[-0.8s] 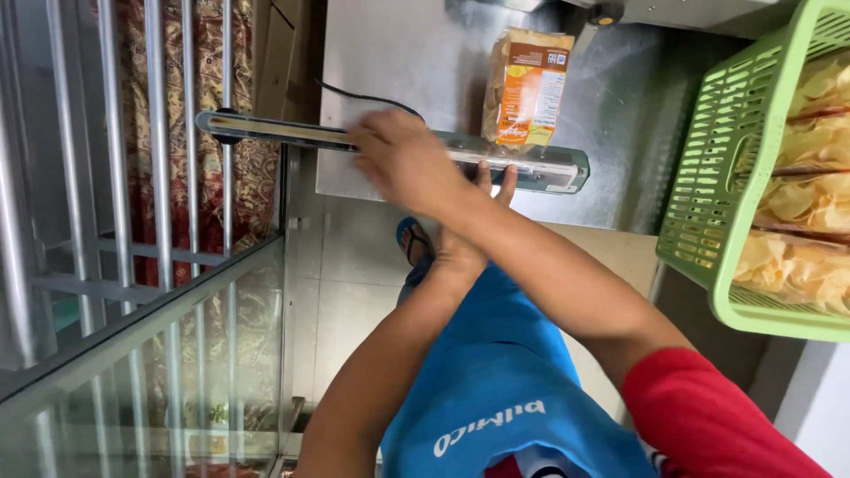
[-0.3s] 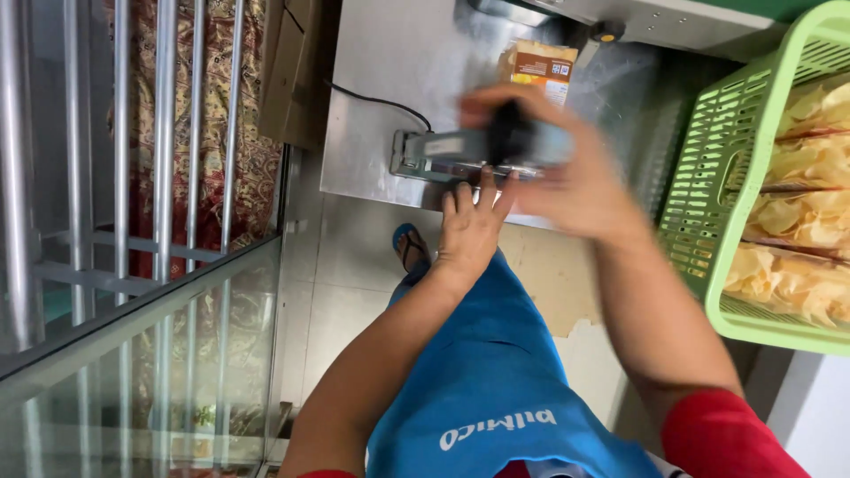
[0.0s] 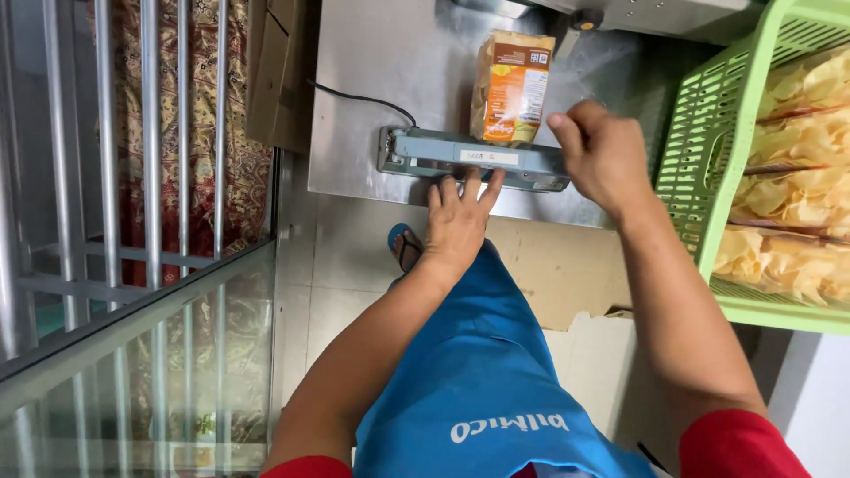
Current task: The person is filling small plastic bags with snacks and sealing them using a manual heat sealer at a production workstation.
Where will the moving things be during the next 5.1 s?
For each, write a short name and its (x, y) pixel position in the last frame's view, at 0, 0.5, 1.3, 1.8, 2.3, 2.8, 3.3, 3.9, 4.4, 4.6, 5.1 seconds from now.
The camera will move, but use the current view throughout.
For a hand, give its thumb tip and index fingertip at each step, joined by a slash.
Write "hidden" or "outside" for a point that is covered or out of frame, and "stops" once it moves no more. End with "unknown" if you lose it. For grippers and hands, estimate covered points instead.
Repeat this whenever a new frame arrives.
orange-labeled snack bag: (513, 89) (513, 89) (513, 89) (513, 89) (513, 89) (513, 89) (513, 89) (513, 89) (527, 88) (530, 85) (532, 83)
blue heat sealer lever arm: (494, 155) (492, 156) (489, 157) (488, 157) (487, 158) (488, 157) (453, 145) (294, 134) (308, 133) stops
left hand: (483, 209)/(501, 172) (481, 212)/(499, 173) (477, 207)/(498, 172) (477, 204)/(498, 173) (478, 203)/(499, 172) (481, 211)/(499, 173) (468, 211)/(496, 167) (482, 211)/(487, 185) (475, 170)/(483, 162) (477, 167)/(482, 162) (496, 144)/(471, 122)
right hand: (552, 117)/(560, 128) (554, 116)/(559, 140) (561, 117)/(555, 140) (564, 119)/(558, 140) (567, 119)/(558, 141) (570, 118)/(560, 141) (642, 76)/(525, 34) (355, 158)/(335, 140) (516, 175)/(522, 162) (523, 168)/(522, 162) (527, 165)/(520, 160)

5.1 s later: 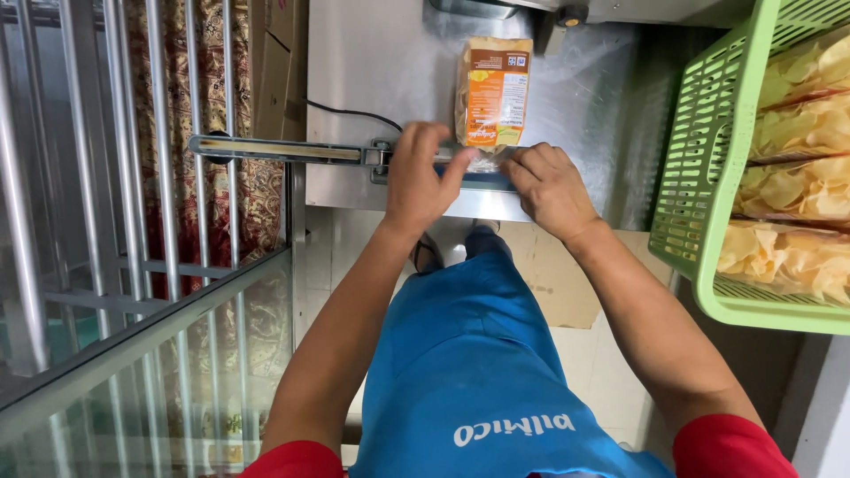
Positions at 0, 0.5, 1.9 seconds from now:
orange-labeled snack bag: (494, 94) (490, 93) (127, 62)
left hand: (474, 152)/(448, 131) (495, 105)/(440, 71) (183, 63)/(97, 51)
right hand: (510, 170)/(504, 166) (518, 162)/(501, 154) (487, 143)/(487, 120)

